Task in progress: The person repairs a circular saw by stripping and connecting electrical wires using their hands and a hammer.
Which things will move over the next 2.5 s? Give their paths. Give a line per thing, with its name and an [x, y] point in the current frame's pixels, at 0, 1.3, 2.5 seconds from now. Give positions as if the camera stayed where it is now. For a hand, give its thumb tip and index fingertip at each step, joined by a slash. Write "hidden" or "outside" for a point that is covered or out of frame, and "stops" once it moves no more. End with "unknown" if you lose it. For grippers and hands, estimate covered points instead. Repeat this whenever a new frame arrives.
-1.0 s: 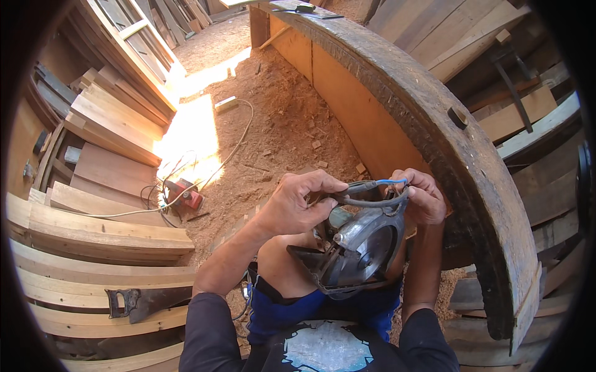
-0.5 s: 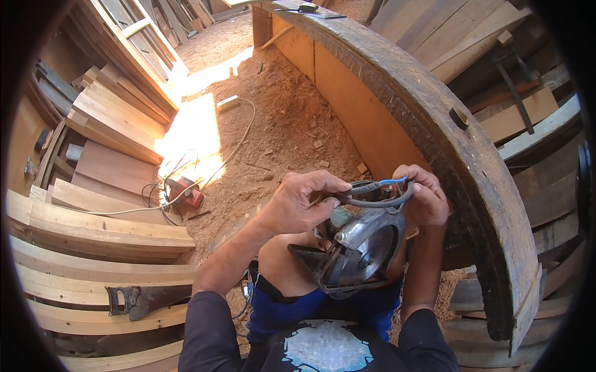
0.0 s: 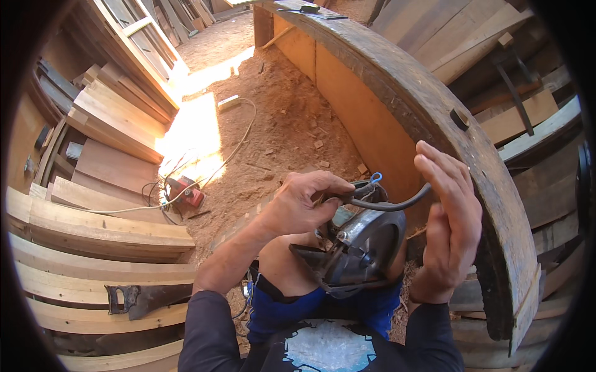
grey power cord with blue wire: [365, 201] [351, 194] [353, 196]
left hand: [334, 204]/[347, 188] [345, 197]/[346, 181] [337, 207]/[353, 190]
right hand: [425, 208]/[416, 160] [359, 200]/[362, 188] [366, 199]/[371, 188]

